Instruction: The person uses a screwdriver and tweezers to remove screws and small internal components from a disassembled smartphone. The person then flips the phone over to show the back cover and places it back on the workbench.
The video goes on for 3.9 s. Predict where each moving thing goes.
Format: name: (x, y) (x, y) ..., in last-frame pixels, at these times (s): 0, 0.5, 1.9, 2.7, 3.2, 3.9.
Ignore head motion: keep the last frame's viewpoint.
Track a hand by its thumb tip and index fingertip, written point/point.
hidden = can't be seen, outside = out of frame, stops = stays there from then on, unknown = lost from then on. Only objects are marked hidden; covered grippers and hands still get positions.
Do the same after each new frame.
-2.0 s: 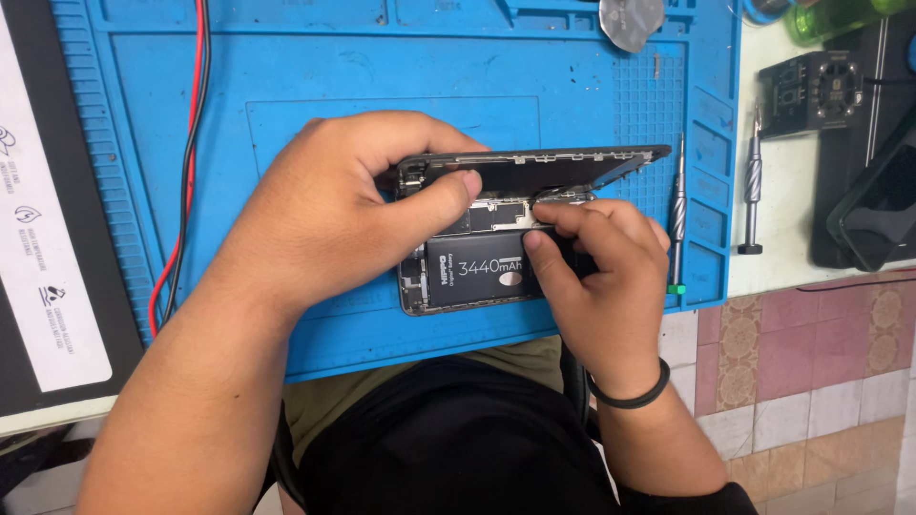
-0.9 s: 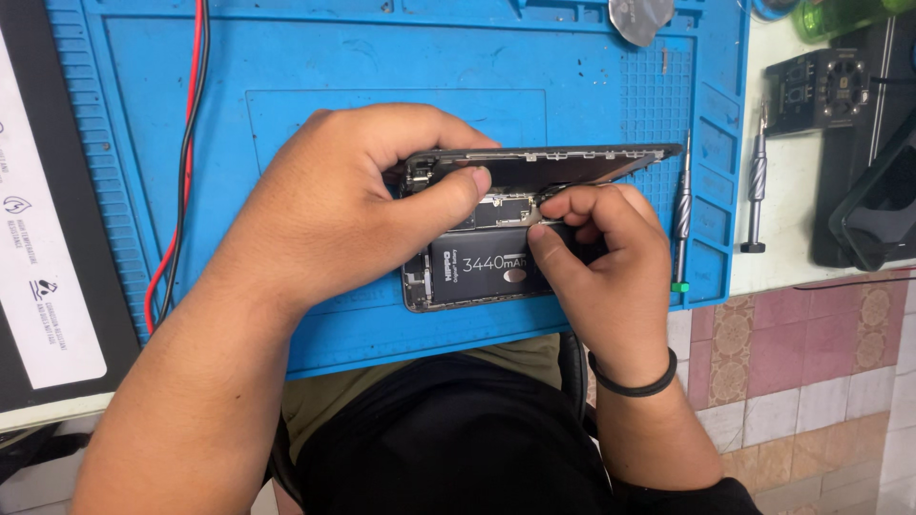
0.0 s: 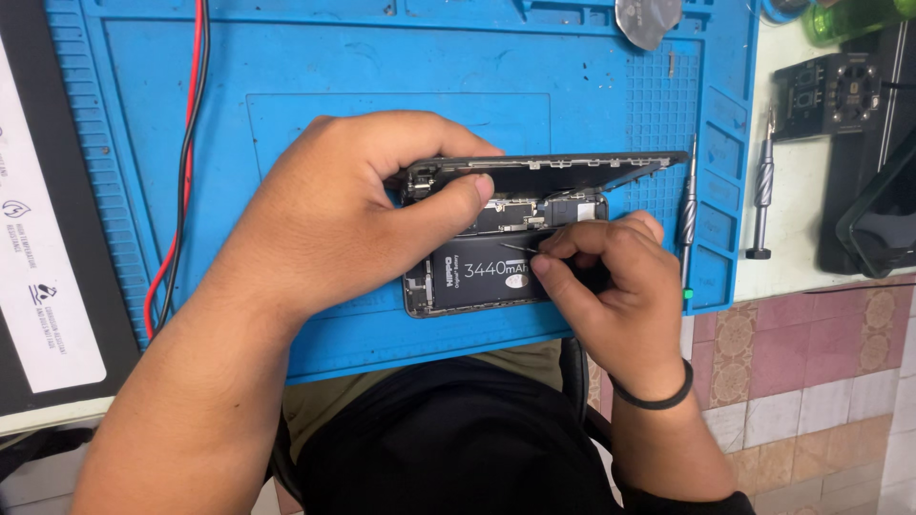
small L-shaped metal bracket: (520, 248) hidden (670, 87) stops
right hand: (539, 262)/(557, 253) (714, 195)/(744, 186) (536, 246)/(543, 219) (536, 243)/(549, 226) (535, 246)/(549, 225) (681, 246)/(594, 221)

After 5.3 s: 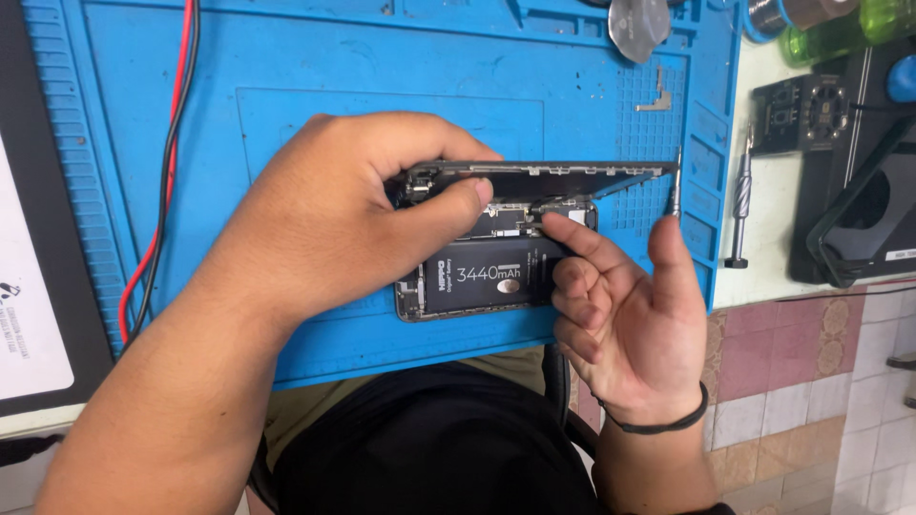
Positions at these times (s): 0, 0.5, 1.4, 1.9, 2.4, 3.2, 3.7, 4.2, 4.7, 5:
smartphone display assembly: (540, 180) (540, 179) (541, 176) (543, 169) (557, 171) (558, 169) (556, 164) (547, 172) (554, 172) (552, 199)
left hand: (481, 194)/(491, 168) (484, 194)/(495, 169) (484, 184)/(496, 154) (491, 175)/(502, 146) (506, 178)/(523, 152) (513, 176)/(524, 153) (512, 171)/(518, 139) (495, 177)/(507, 153) (499, 184)/(512, 161) (505, 226)/(498, 198)
right hand: (679, 220)/(553, 223) (673, 214)/(552, 221) (594, 276)/(515, 271) (489, 273)/(463, 252) (487, 249)/(471, 247) (496, 250)/(484, 240) (496, 258)/(479, 251) (512, 248)/(505, 219) (618, 188)/(657, 144) (639, 200)/(666, 176)

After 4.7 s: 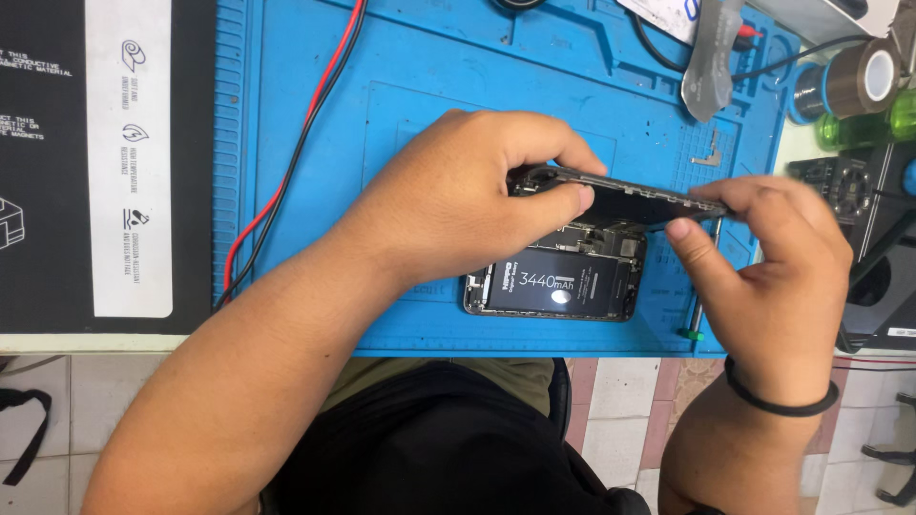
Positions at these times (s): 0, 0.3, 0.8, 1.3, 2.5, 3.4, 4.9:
smartphone display assembly: (623, 202) (619, 225) (598, 265) (467, 321) (474, 351) (471, 353) (507, 348)
left hand: (583, 202)/(592, 185) (582, 239)/(574, 215) (503, 353)/(598, 168) (479, 372)/(497, 200) (521, 377)/(472, 220) (517, 381)/(478, 235) (535, 380)/(500, 255)
right hand: (671, 227)/(715, 193) (691, 240)/(721, 222) (666, 314)/(675, 282) (553, 208)/(538, 189) (545, 256)/(505, 231) (533, 254)/(509, 230) (560, 206)/(509, 231)

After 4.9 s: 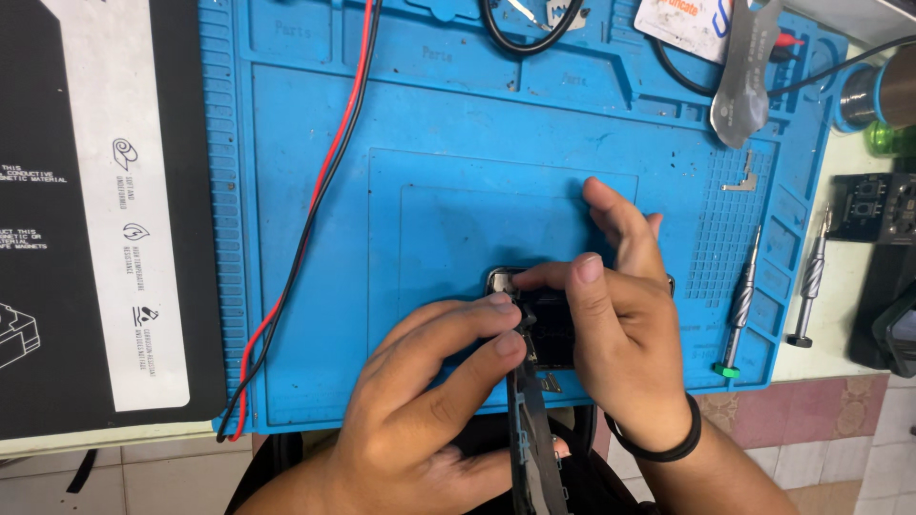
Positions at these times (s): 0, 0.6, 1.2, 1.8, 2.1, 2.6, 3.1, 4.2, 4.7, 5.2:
smartphone display assembly: (532, 429) (529, 428) (524, 421) (527, 432) (530, 427) (532, 423) (533, 430) (445, 411) (393, 371) (394, 375)
left hand: (563, 452)/(521, 336) (563, 452)/(518, 332) (565, 453)/(517, 340) (558, 448)/(518, 339) (561, 444)/(518, 334) (562, 450)/(522, 338) (560, 448)/(517, 334) (437, 382)/(431, 321) (360, 298)/(402, 295) (382, 311)/(423, 302)
right hand: (582, 259)/(528, 274) (577, 260)/(524, 278) (574, 248)/(515, 284) (555, 310)/(538, 280) (564, 309)/(521, 278) (558, 317)/(522, 280) (552, 319)/(520, 282) (785, 246)/(798, 241) unknown

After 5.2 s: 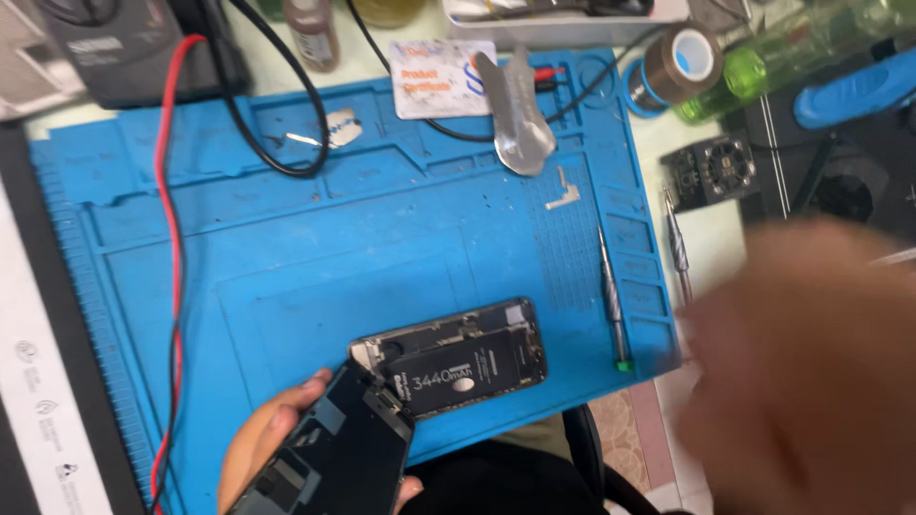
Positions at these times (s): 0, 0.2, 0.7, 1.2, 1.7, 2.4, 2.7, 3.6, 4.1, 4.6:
smartphone display assembly: (332, 455) (353, 434) (376, 437) (370, 459) (378, 463) (373, 470) (371, 472) (370, 473) (368, 478) (350, 497)
curved-tip tweezers: hidden hidden hidden hidden (433, 319) (422, 323) (426, 321) (420, 321) (427, 320) (444, 267)
left hand: (304, 400)/(352, 379) (312, 391)/(341, 372) (349, 413)/(350, 379) (427, 467)/(339, 393) (437, 472)/(339, 387) (439, 480)/(333, 391) (439, 478)/(333, 390) (439, 484)/(332, 391) (440, 484)/(334, 390) (434, 494)/(319, 395)
right hand: (654, 243)/(667, 241) outside outside (562, 4)/outside (448, 332)/(439, 314) (454, 336)/(428, 315) (446, 335)/(432, 315) (451, 335)/(425, 314) (448, 331)/(434, 314) (445, 281)/(440, 262)

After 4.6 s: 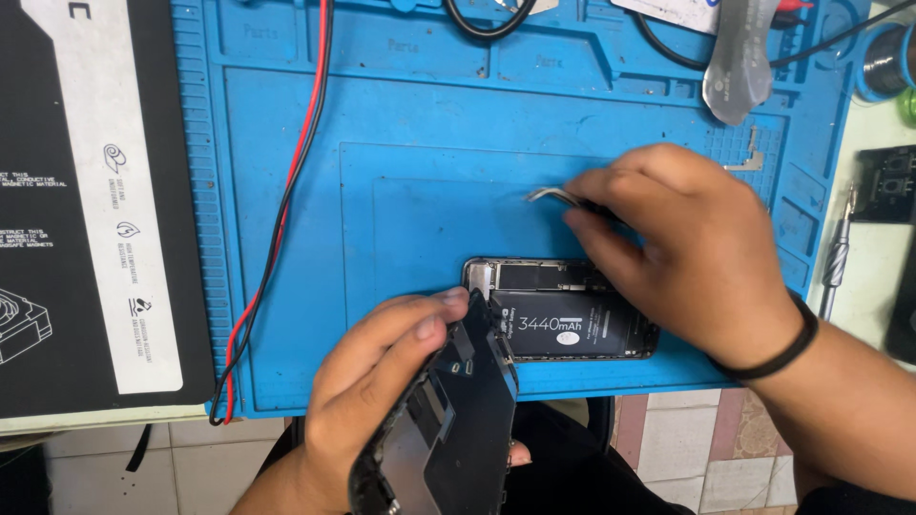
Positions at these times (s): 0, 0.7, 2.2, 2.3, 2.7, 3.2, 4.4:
smartphone display assembly: (444, 425) (348, 374) hidden hidden hidden hidden hidden
curved-tip tweezers: (590, 205) (567, 205) stops
left hand: (518, 444)/(441, 309) (365, 290)/(396, 253) (488, 367)/(434, 229) (490, 371)/(433, 232) (493, 377)/(418, 234) (491, 376)/(413, 234) (481, 372)/(414, 232)
right hand: (573, 222)/(580, 198) (589, 480)/(531, 286) unknown

